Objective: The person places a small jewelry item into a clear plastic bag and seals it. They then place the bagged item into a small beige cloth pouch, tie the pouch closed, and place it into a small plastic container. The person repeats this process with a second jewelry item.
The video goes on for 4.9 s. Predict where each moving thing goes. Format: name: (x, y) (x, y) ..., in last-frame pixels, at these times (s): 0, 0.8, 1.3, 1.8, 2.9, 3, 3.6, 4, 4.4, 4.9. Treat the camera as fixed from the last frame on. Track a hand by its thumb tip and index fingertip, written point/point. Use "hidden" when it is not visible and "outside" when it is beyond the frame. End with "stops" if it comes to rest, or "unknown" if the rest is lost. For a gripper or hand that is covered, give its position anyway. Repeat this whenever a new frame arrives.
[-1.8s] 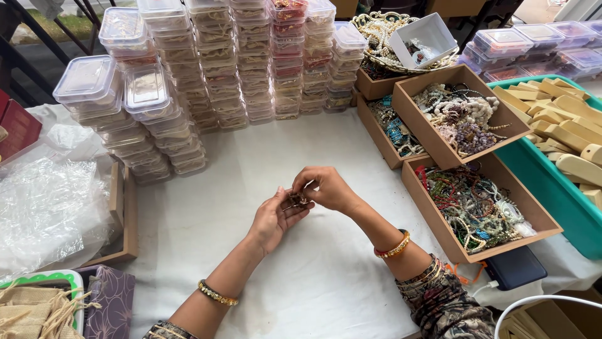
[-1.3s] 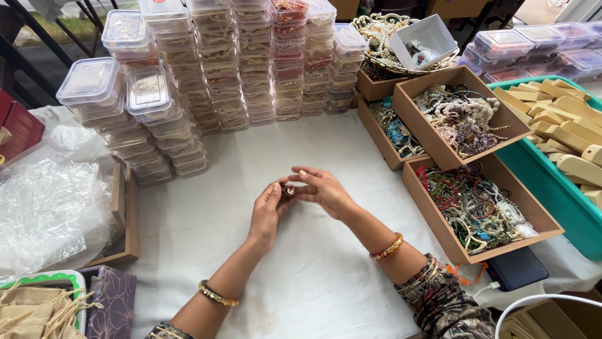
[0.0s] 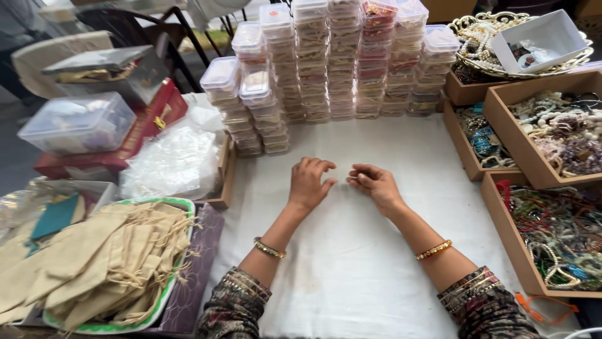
dark beaded jewelry piece: (363, 173) (370, 177) (371, 177) (407, 163) (387, 157) (385, 155) (371, 170) (359, 173) (358, 173) (348, 169)
small clear plastic bag: hidden hidden (188, 124) (367, 186) (342, 155) (339, 154) (343, 155) (335, 152) (338, 152) (332, 155)
left hand: (336, 181)/(333, 168) (167, 176)/(158, 170) (183, 141)/(173, 144) (332, 190)/(346, 188) (355, 181)/(353, 180) (354, 177)/(351, 178) (348, 170)/(347, 163) (350, 173)/(351, 162) (352, 170)/(354, 160) (352, 170)/(356, 158)
right hand: (360, 173)/(353, 167) (365, 175)/(358, 169) (366, 176)/(359, 171) (419, 149)/(406, 150) (388, 162)/(385, 147) (383, 158)/(381, 143) (366, 175)/(359, 164) (359, 184)/(352, 163) (359, 179)/(361, 165) (371, 173)/(363, 165)

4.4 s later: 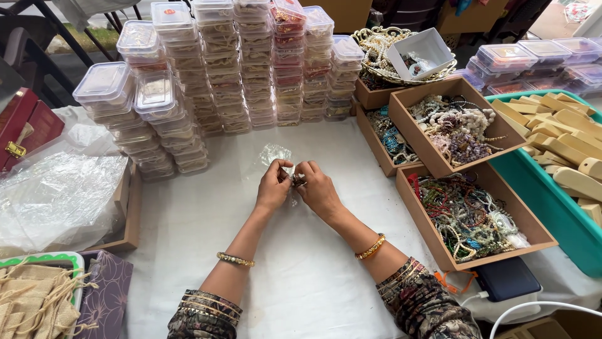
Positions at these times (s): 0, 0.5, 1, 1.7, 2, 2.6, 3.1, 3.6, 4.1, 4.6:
dark beaded jewelry piece: (296, 180) (286, 177) (285, 179) (283, 187) (286, 182) (302, 181) (303, 182) (293, 191) (286, 186) (287, 198)
small clear plastic bag: (273, 160) (267, 165) (267, 165) (283, 174) (285, 176) (292, 160) (293, 159) (287, 164) (308, 178) (305, 197)
left hand: (289, 177)/(290, 166) (290, 178)/(293, 164) (286, 175)/(290, 161) (279, 180)/(271, 159) (282, 179)/(270, 153) (293, 173)/(279, 151) (291, 175)/(302, 165) (284, 177)/(302, 165) (289, 173)/(294, 174) (282, 182)/(285, 179)
right hand: (298, 187)/(299, 172) (310, 179)/(301, 172) (310, 172)/(302, 158) (294, 188)/(306, 162) (294, 177)/(299, 175) (306, 161)/(307, 159) (324, 147)/(322, 146) (311, 159)/(312, 153) (334, 169)/(335, 168) (333, 181)/(330, 179)

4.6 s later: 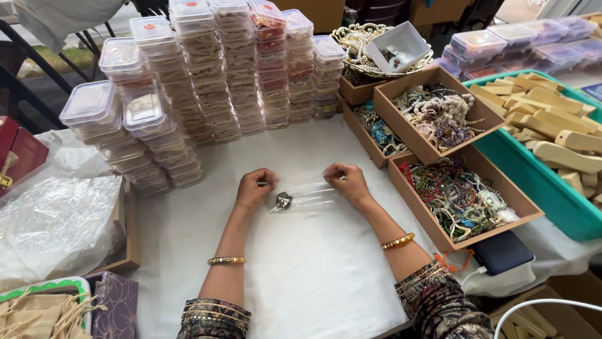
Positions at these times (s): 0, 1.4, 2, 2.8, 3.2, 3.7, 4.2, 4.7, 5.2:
dark beaded jewelry piece: (283, 200) (297, 207) (302, 217) (310, 222) (310, 222) (312, 221) (309, 215) (310, 210) (312, 199)
small clear plastic bag: (301, 196) (300, 192) (303, 202) (306, 210) (306, 212) (307, 212) (305, 208) (305, 203) (308, 197)
left hand: (276, 184)/(279, 180) (299, 187)/(297, 184) (296, 187)/(296, 181) (293, 185)/(297, 178) (295, 186)/(295, 182) (291, 185)/(295, 182) (298, 189)/(295, 172) (297, 189)/(298, 184) (305, 195)/(308, 188)
right hand: (326, 178)/(324, 176) (315, 180)/(327, 153) (308, 189)/(308, 180) (312, 184)/(306, 181) (310, 185)/(307, 183) (316, 188)/(312, 188) (308, 193)/(306, 177) (309, 193)/(306, 185) (314, 183)/(313, 182)

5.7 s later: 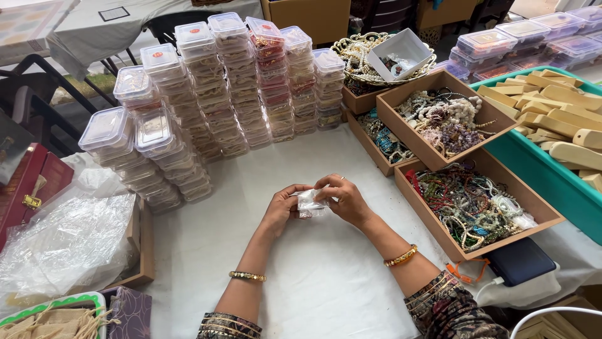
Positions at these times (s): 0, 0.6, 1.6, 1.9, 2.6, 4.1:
small clear plastic bag: (311, 202) (309, 195) (304, 189) (300, 189) (296, 183) (305, 191)
left hand: (302, 196)/(311, 190) (300, 191)/(304, 180) (308, 195)/(308, 186) (304, 194)/(302, 188) (297, 193)/(301, 177) (309, 195)/(311, 181)
right hand: (323, 197)/(316, 198) (318, 189)/(312, 178) (308, 194)/(313, 167) (309, 196)/(296, 185) (303, 214)/(298, 185) (316, 198)/(307, 188)

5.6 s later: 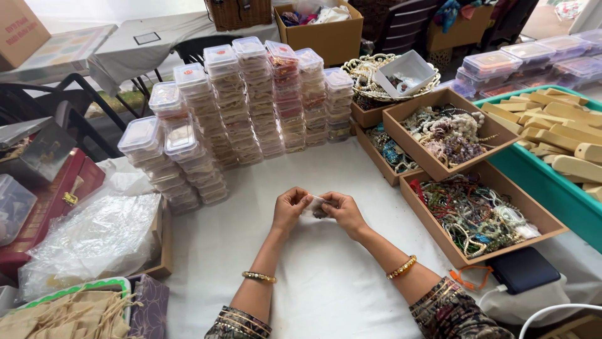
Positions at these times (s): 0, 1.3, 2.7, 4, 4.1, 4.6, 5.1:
dark beaded jewelry piece: (320, 211) (308, 214) (299, 210) (299, 199) (298, 198) hidden hidden
small clear plastic bag: (316, 206) (307, 213) (297, 205) (298, 196) (298, 195) hidden hidden
beige cloth drawstring pouch: hidden outside outside (280, 225) (257, 224) (258, 225) (260, 220)
left hand: (312, 195)/(311, 197) (301, 205)/(296, 199) outside (276, 215)/(273, 209) (295, 225)/(286, 216) (278, 219)/(277, 222) (282, 221)/(280, 221)
right hand: (322, 204)/(317, 200) (310, 210)/(301, 207) (301, 203)/(293, 201) (301, 195)/(294, 193) (301, 194)/(294, 192) (296, 218)/(286, 217) (290, 222)/(287, 224)

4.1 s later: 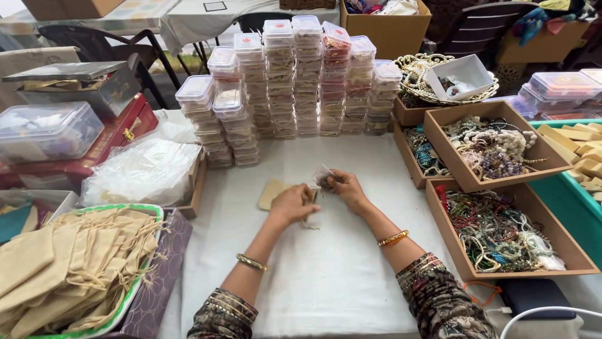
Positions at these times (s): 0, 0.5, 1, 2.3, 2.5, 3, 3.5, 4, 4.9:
small clear plastic bag: (325, 177) hidden hidden (321, 200) (317, 198) hidden hidden hidden hidden
beige cloth drawstring pouch: (280, 196) (281, 197) (283, 191) (306, 213) (304, 212) (299, 211) (291, 210) (297, 222) (299, 210)
left hand: (316, 205)/(309, 195) (301, 196)/(299, 198) (305, 197)/(302, 197) (306, 209)/(307, 206) (305, 204)/(306, 200) (301, 196)/(301, 193) (292, 186)/(290, 186) (297, 194)/(295, 193) (300, 188)/(300, 182)
right hand: (328, 177)/(321, 174) (318, 197)/(309, 194) (312, 198)/(309, 199) (315, 208)/(309, 204) (311, 202)/(306, 198) (310, 191)/(307, 192) (302, 198)/(300, 179) (312, 200)/(308, 198) (312, 192)/(311, 186)

